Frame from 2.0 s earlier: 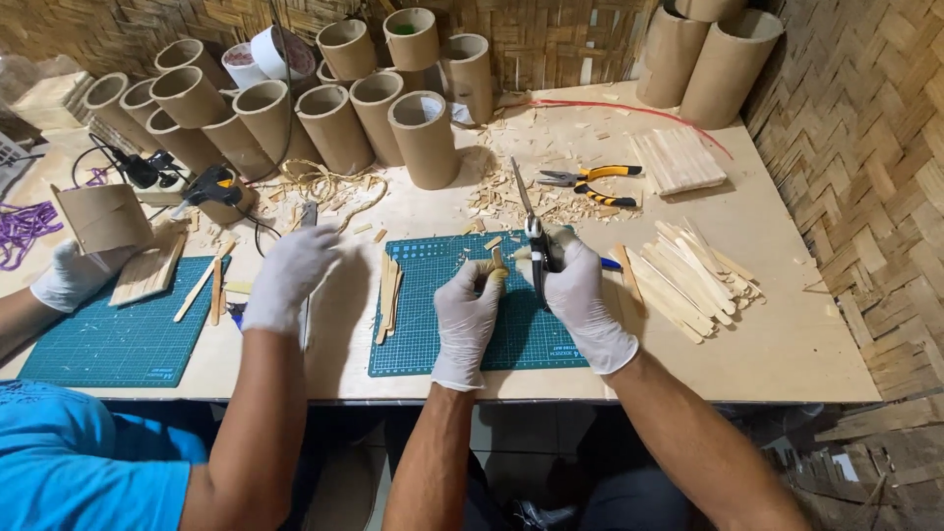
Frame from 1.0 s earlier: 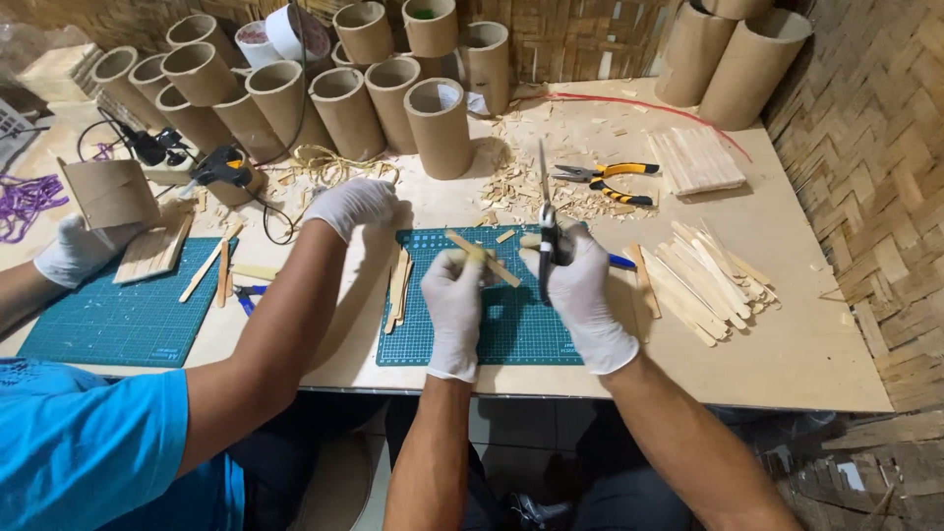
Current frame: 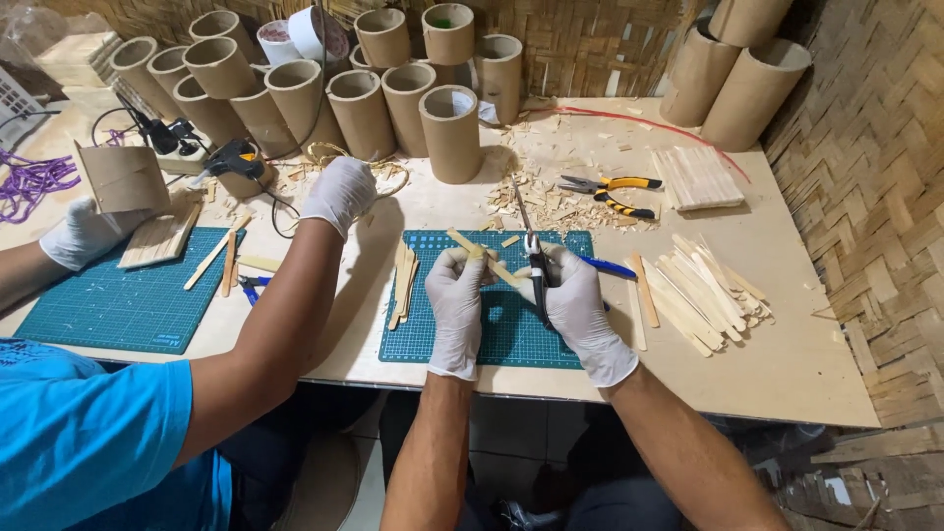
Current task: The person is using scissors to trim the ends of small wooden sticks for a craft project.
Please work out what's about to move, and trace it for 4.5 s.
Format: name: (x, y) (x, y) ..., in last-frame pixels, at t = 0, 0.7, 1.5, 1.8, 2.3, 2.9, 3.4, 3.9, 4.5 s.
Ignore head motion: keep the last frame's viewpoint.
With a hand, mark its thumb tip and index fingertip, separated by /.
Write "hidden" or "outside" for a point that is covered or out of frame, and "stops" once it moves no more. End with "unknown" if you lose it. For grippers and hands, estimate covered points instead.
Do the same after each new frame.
black and white scissors: (533, 248) (545, 238) (559, 236) (559, 240) (535, 273) (560, 303) (563, 314) stops
pale wooden craft stick: hidden (512, 255) (467, 295) stops
pale wooden craft stick: (484, 258) (489, 227) (502, 225) (500, 228) (487, 230) (538, 283) (544, 283) stops
left hand: (483, 249)/(479, 255) (491, 224)/(499, 215) (503, 222)/(525, 217) (499, 222)/(522, 227) (488, 237)/(502, 247) (539, 293)/(552, 302) (543, 297)/(556, 301) (540, 294)/(547, 295) (536, 291)/(547, 301)
right hand: (512, 284)/(528, 244) (518, 274)/(538, 245) (524, 263)/(545, 239) (523, 270)/(542, 241) (512, 303)/(523, 278) (541, 343)/(554, 346) (548, 352)/(566, 364) (541, 348)/(557, 362) (552, 351)/(554, 335)

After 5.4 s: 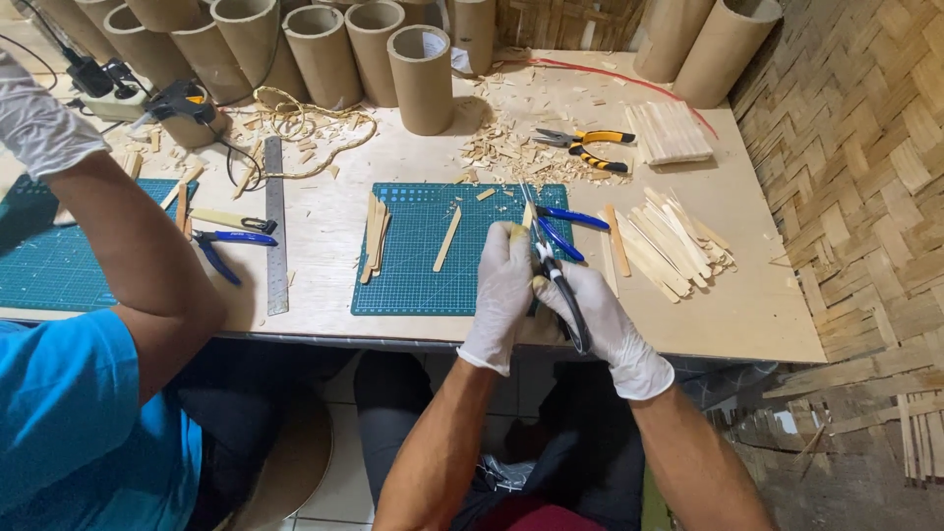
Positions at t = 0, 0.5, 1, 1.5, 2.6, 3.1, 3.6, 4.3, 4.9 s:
black and white scissors: (544, 251) (536, 221) (524, 211) (520, 212) (540, 220) (524, 217) (512, 218) (499, 221) (494, 212)
pale wooden craft stick: (527, 220) (519, 199) (509, 193) (505, 194) (528, 198) (509, 195) (498, 201) (487, 210) (483, 206)
left hand: (520, 228)/(529, 238) (516, 205)/(521, 217) (507, 198)/(511, 211) (503, 198)/(505, 208) (516, 211)/(527, 219) (507, 206)/(514, 214) (497, 211)/(500, 221) (486, 220)/(490, 228) (480, 220)/(483, 225)
right hand: (536, 281)/(540, 293) (528, 250)/(533, 244) (519, 230)/(532, 248) (511, 229)/(524, 249) (540, 264)/(537, 224) (523, 251)/(516, 223) (511, 250)/(508, 226) (499, 244)/(503, 229) (489, 229)/(494, 218)

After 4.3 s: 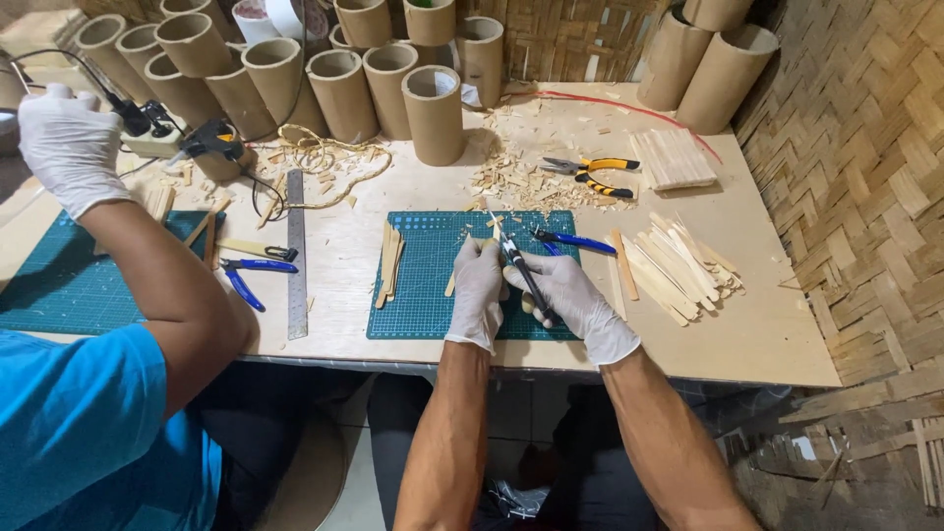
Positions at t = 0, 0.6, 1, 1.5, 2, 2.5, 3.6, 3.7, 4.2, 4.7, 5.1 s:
black and white scissors: (507, 246) (502, 238) (501, 237) (538, 190) (553, 192) (564, 191) (585, 181) (596, 174) (678, 193) (670, 234) (705, 219)
pale wooden craft stick: (451, 280) (451, 280) (451, 280) (451, 280) (451, 280) (451, 280) (451, 280) (451, 280) (403, 273) (399, 274) hidden
pale wooden craft stick: (496, 236) (492, 232) (492, 230) (485, 218) (513, 229) (526, 241) (476, 226) (437, 226) (467, 239) (457, 248) (403, 242)
brown wooden craft stick: hidden hidden hidden (488, 228) (513, 232) (507, 233) (457, 231) (419, 230) (455, 226) (447, 246) (395, 235)
left hand: (495, 246)/(498, 253) (489, 246)/(492, 250) (489, 243)/(491, 248) (483, 231)/(494, 238) (511, 238)/(524, 242) (508, 244)/(515, 243) (463, 240)/(469, 234) (430, 238)/(434, 235) (452, 234)/(459, 227) (446, 263)/(441, 270) (412, 245)/(401, 242)
right hand: (507, 269)/(511, 254) (497, 255)/(503, 243) (498, 259)/(502, 248) (519, 237)/(537, 188) (516, 230)/(539, 199) (529, 227)/(549, 202) (547, 217)/(569, 183) (559, 209)/(585, 175) (668, 228)/(676, 203) (669, 260)/(678, 234) (699, 245)/(709, 226)

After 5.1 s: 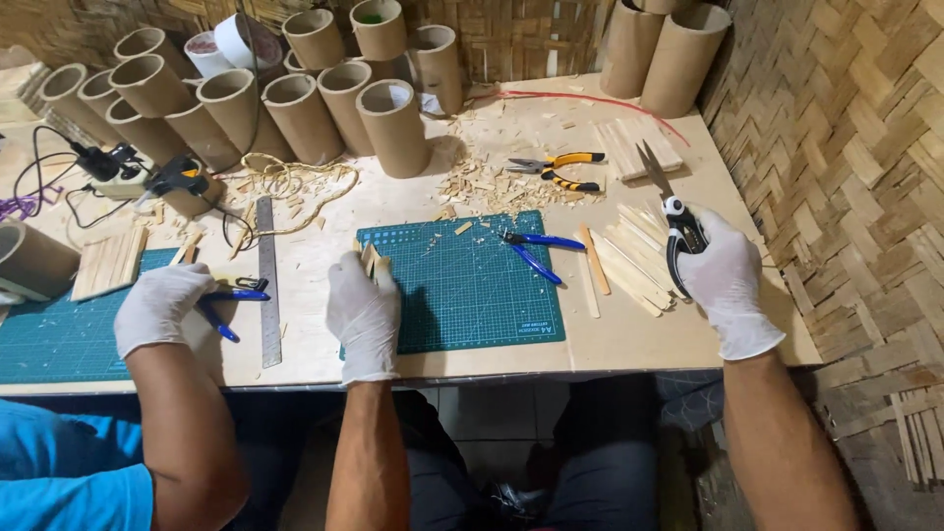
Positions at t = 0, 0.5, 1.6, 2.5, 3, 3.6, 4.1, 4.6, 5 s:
black and white scissors: (674, 209) (645, 226) (499, 213) (507, 214) (494, 220) (491, 222) (487, 222) (496, 214) (490, 215)
pale wooden craft stick: (373, 263) (467, 242) (460, 241) (470, 252) (472, 246) (476, 249) (473, 247) (473, 241) (476, 236)
brown wooden craft stick: (364, 257) (470, 254) (471, 258) (470, 250) (472, 246) (476, 249) (473, 247) (473, 241) (476, 236)
left hand: (381, 265)/(372, 263) (468, 229)/(474, 233) (464, 240)/(460, 231) (471, 246)/(470, 238) (469, 244)/(471, 237) (476, 248)/(473, 248) (478, 248)/(475, 251) (476, 256)/(474, 253) (476, 257)/(473, 253)
right hand: (670, 236)/(680, 216) (650, 253)/(658, 223) (477, 254)/(492, 222) (488, 250)/(503, 216) (478, 254)/(487, 224) (467, 253)/(492, 200) (468, 245)/(490, 197) stops

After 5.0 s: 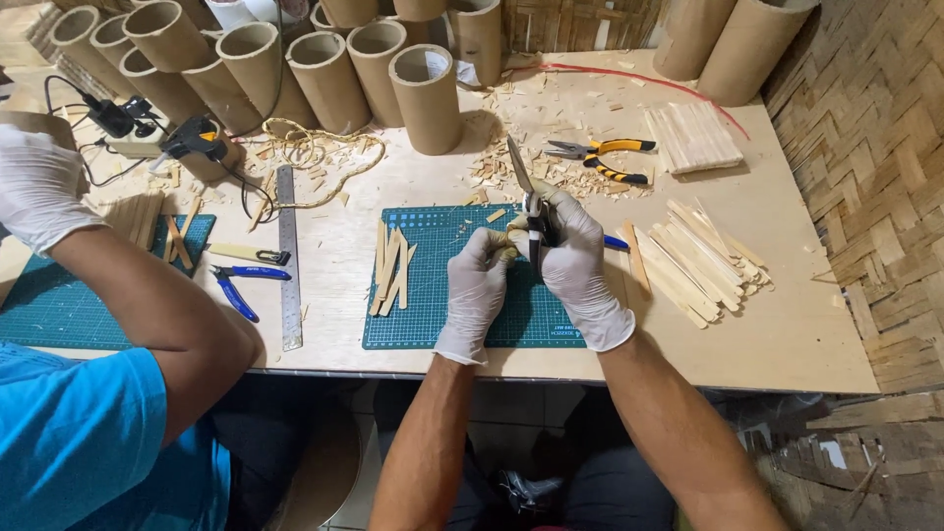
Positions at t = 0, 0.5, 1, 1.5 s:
black and white scissors: (533, 207) (540, 198) (549, 192) (571, 186)
pale wooden craft stick: (515, 229) (519, 226) (528, 229) (527, 287)
brown wooden craft stick: (515, 229) (519, 226) (528, 229) (525, 294)
left hand: (512, 251)/(511, 247) (520, 246)/(519, 236) (529, 252)/(529, 240) (517, 286)/(541, 283)
right hand: (512, 233)/(535, 179) (513, 229)/(539, 190) (521, 226)/(548, 190) (540, 257)/(553, 204)

